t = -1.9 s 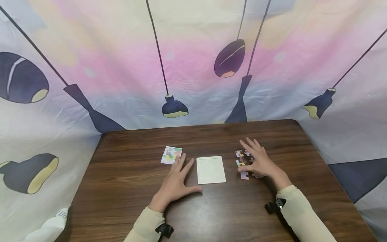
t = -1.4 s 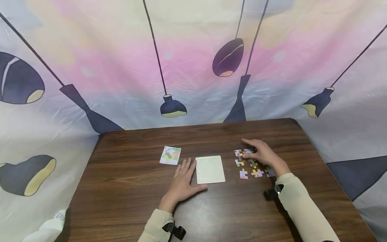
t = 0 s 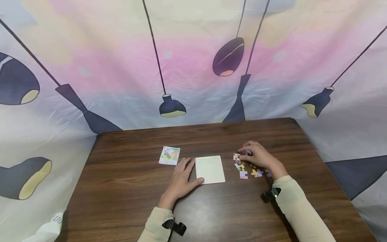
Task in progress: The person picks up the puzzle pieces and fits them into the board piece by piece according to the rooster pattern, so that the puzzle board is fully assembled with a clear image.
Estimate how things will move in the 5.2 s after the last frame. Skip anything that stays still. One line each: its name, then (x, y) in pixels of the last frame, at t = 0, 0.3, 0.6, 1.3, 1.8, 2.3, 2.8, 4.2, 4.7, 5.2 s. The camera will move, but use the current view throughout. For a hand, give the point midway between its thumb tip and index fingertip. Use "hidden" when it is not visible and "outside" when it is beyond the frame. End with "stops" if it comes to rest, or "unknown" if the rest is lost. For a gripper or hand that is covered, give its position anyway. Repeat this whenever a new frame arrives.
pale pink corner puzzle piece with rooster head: (237, 157) (237, 154) (237, 153) (238, 153) (238, 154) (239, 154) (233, 153) (205, 163) (202, 163) (201, 163)
right hand: (235, 155) (234, 152) (235, 154) (235, 154) (236, 153) (236, 154) (231, 153) (200, 163) (195, 164) (218, 154)

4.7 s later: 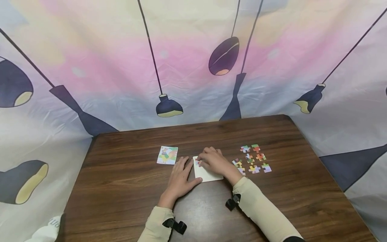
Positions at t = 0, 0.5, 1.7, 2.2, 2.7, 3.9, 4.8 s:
light blue and green edge puzzle piece: (246, 149) (246, 149) (245, 149) (244, 148) (236, 149) (207, 159) (204, 160)
right hand: (193, 163) (215, 152) (244, 149) (245, 149) (237, 150) (206, 160) (200, 161)

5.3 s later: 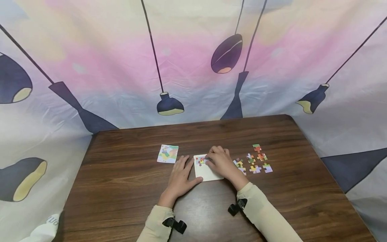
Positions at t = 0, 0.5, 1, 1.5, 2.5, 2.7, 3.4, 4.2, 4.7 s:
green and red corner puzzle piece: (257, 148) (257, 148) (257, 148) (257, 148) (257, 148) (256, 148) (255, 148) (232, 153) (217, 158)
right hand: (200, 161) (208, 156) (235, 150) (254, 146) (255, 147) (254, 147) (252, 148) (229, 153) (214, 157)

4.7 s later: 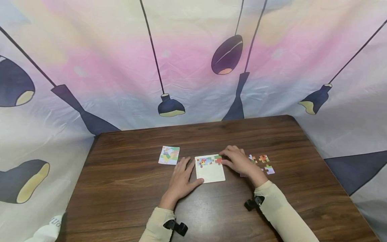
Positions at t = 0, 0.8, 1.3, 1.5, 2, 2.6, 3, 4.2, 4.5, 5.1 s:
white, yellow and purple edge puzzle piece: (239, 164) (239, 164) (239, 164) (239, 164) (238, 164) (229, 161) (211, 167) (202, 169) stops
right hand: (215, 159) (212, 160) (234, 159) (238, 160) (238, 163) (227, 162) (210, 166) (197, 169) stops

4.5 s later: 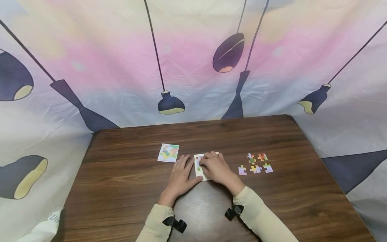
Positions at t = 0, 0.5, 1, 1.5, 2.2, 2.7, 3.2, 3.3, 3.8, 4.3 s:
right hand: (195, 166) (195, 167) (194, 169) (201, 163) (245, 157) (251, 158) (249, 157) (248, 157) (247, 157) (242, 156)

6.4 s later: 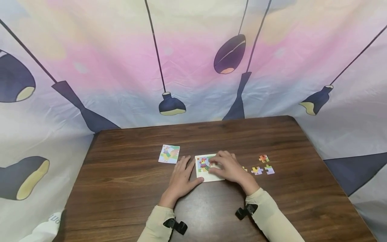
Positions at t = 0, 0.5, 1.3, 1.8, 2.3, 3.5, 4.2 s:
orange and red edge puzzle piece: (264, 159) (264, 159) (263, 159) (264, 159) (264, 156) (241, 158) (217, 165)
right hand: (205, 166) (245, 158) (262, 159) (262, 159) (263, 156) (240, 160) (216, 166)

